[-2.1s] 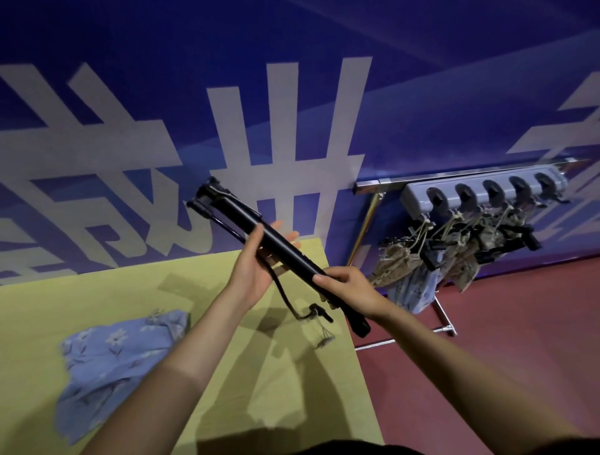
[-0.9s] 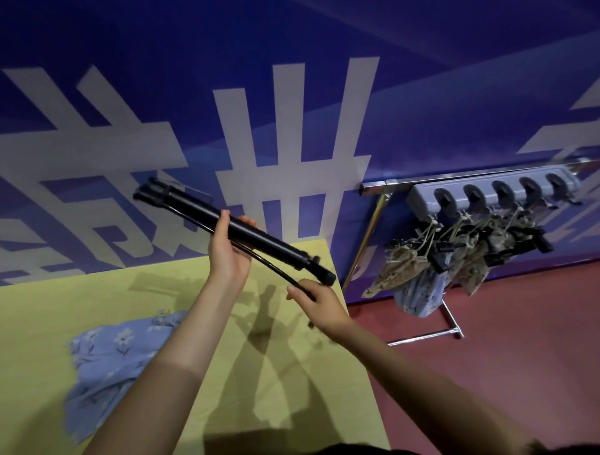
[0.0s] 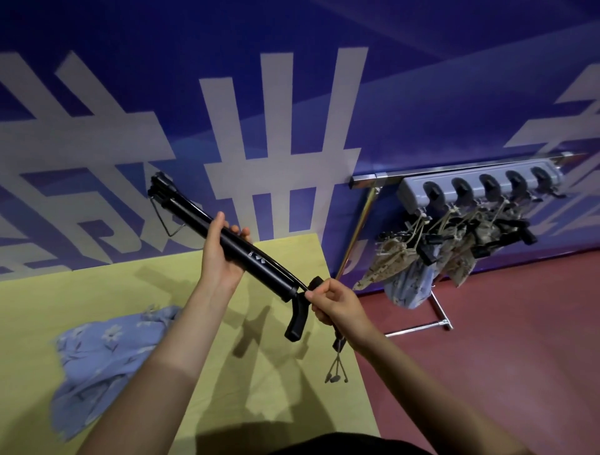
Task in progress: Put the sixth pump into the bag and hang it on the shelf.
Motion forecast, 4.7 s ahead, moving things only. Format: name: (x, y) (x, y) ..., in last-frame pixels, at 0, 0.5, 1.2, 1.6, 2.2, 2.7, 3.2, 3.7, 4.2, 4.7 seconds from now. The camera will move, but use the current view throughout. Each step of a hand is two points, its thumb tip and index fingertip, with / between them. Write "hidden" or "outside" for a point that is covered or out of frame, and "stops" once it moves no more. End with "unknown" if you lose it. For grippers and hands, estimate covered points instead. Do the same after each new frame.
black hand air pump: (234, 247) (268, 254) (225, 250) (168, 254) (104, 252) (156, 281) (194, 320) (187, 336) (205, 326) (216, 323)
left hand: (225, 212)/(229, 226) (254, 209)/(259, 226) (208, 209)/(213, 218) (151, 214)/(158, 228) (78, 213)/(88, 228) (76, 244)/(107, 243) (119, 285)/(148, 296) (113, 297)/(132, 301) (157, 304)/(165, 313) (158, 332)/(159, 340)
right hand: (306, 294)/(316, 299) (324, 305)/(314, 306) (296, 298)/(302, 317) (258, 313)/(257, 337) (202, 315)/(196, 319) (241, 301)/(260, 286) (185, 311)/(195, 324) (176, 334)/(198, 346) (183, 327)/(188, 316) (196, 329)/(206, 316)

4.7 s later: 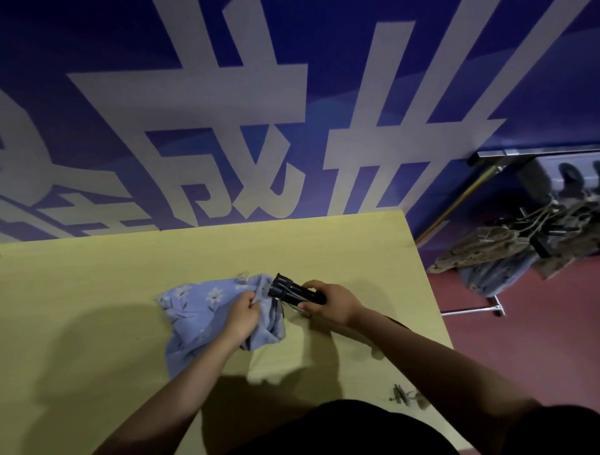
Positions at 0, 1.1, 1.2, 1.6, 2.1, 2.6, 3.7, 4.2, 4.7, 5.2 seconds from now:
black hand air pump: (317, 298) (321, 289) (321, 289) (287, 277) (299, 274) (318, 260) (279, 280) (258, 285) (254, 269) (263, 277)
light blue floral drawstring bag: (214, 317) (220, 383) (225, 381) (225, 367) (237, 362) (261, 357) (268, 383) (257, 365) (264, 365) (270, 361)
left hand: (257, 300)/(260, 308) (256, 296)/(259, 316) (256, 293)/(253, 315) (241, 288)/(227, 309) (257, 281)/(238, 299) (284, 253)/(292, 257) (253, 240)/(263, 252) (227, 245)/(239, 258) (216, 234)/(231, 248) (228, 236)/(237, 258)
right hand: (300, 303)/(303, 289) (261, 325)/(248, 300) (263, 325)/(249, 298) (331, 251)/(329, 257) (350, 226)/(337, 237) (330, 243)/(331, 241) (302, 274)/(290, 267) (265, 275)/(273, 273) (296, 243)/(319, 263) (300, 232)/(304, 221)

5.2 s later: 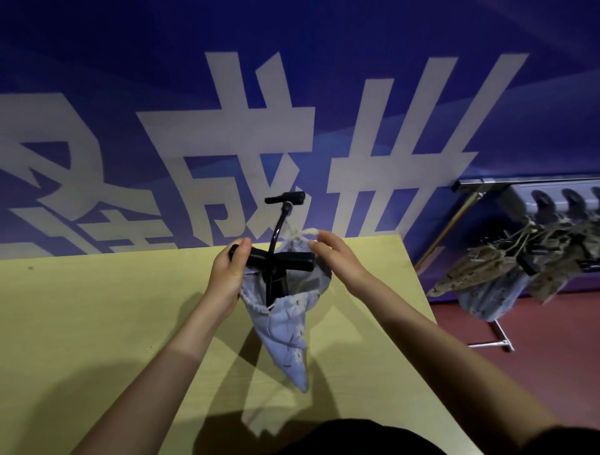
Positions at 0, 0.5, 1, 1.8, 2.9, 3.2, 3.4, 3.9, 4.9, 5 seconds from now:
black hand air pump: (275, 274) (275, 269) (276, 268) (293, 273) (322, 286) (328, 283) (321, 280) (348, 254) (373, 272) (381, 274)
light blue floral drawstring bag: (283, 324) (283, 323) (284, 324) (288, 325) (303, 336) (306, 325) (313, 325) (326, 303) (328, 323) (339, 323)
left hand: (247, 238)/(254, 256) (247, 235)/(256, 251) (248, 234)/(259, 249) (278, 234)/(274, 249) (278, 289)/(280, 296) (269, 257)/(273, 262) (267, 235)/(276, 246) (261, 240)/(276, 232) (307, 225)/(329, 223) (316, 230)/(338, 228)
right hand: (307, 238)/(310, 232) (310, 255)/(322, 268) (301, 272)/(304, 279) (295, 262)/(309, 259) (329, 271)/(336, 276) (334, 283)/(336, 283) (325, 279)/(329, 281) (356, 244)/(363, 238) (399, 254)/(399, 263) (405, 256)/(406, 265)

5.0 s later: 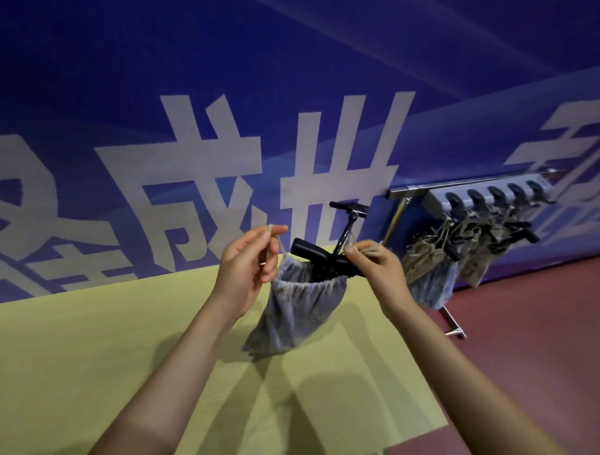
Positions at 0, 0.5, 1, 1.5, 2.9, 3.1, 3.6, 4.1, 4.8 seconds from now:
black hand air pump: (325, 265) (419, 263) (521, 291) (513, 270) (563, 224) (585, 218) (593, 213) outside outside
light blue floral drawstring bag: (295, 311) (424, 308) (590, 289) (544, 290) outside outside outside outside outside
left hand: (267, 234)/(285, 230) (378, 236)/(383, 223) (493, 267)/(487, 259) (477, 257)/(480, 253) (544, 213)/(555, 210) (581, 201)/(577, 202) (564, 202)/(576, 199) outside outside
right hand: (345, 251)/(347, 258) (426, 237)/(441, 247) (528, 224)/(543, 228) (552, 248)/(560, 250) (551, 212)/(548, 213) (563, 210)/(559, 209) (596, 196)/(589, 203) outside outside

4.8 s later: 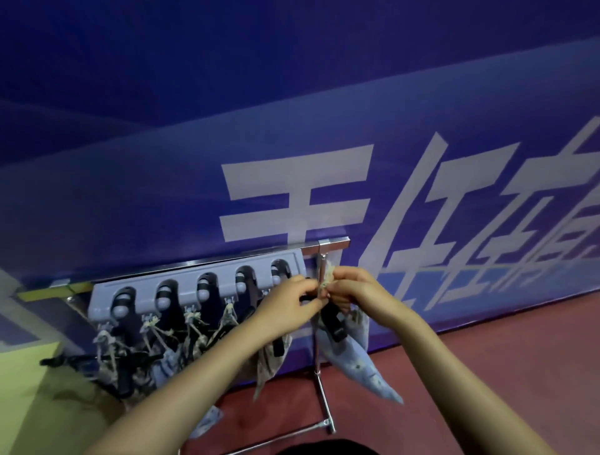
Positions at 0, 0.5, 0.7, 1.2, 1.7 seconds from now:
black hand air pump: (333, 322) (307, 317) (306, 316) (307, 319) (304, 313)
light blue floral drawstring bag: (352, 356) (314, 347) (318, 341) (313, 342) (310, 337)
left hand: (327, 299)/(324, 301) (292, 292)/(295, 303) (288, 291)/(289, 301) (292, 289)/(291, 302) (265, 258)/(277, 267)
right hand: (326, 288)/(323, 296) (304, 291)/(305, 295) (304, 293)/(306, 293) (304, 295)/(304, 304) (295, 261)/(293, 274)

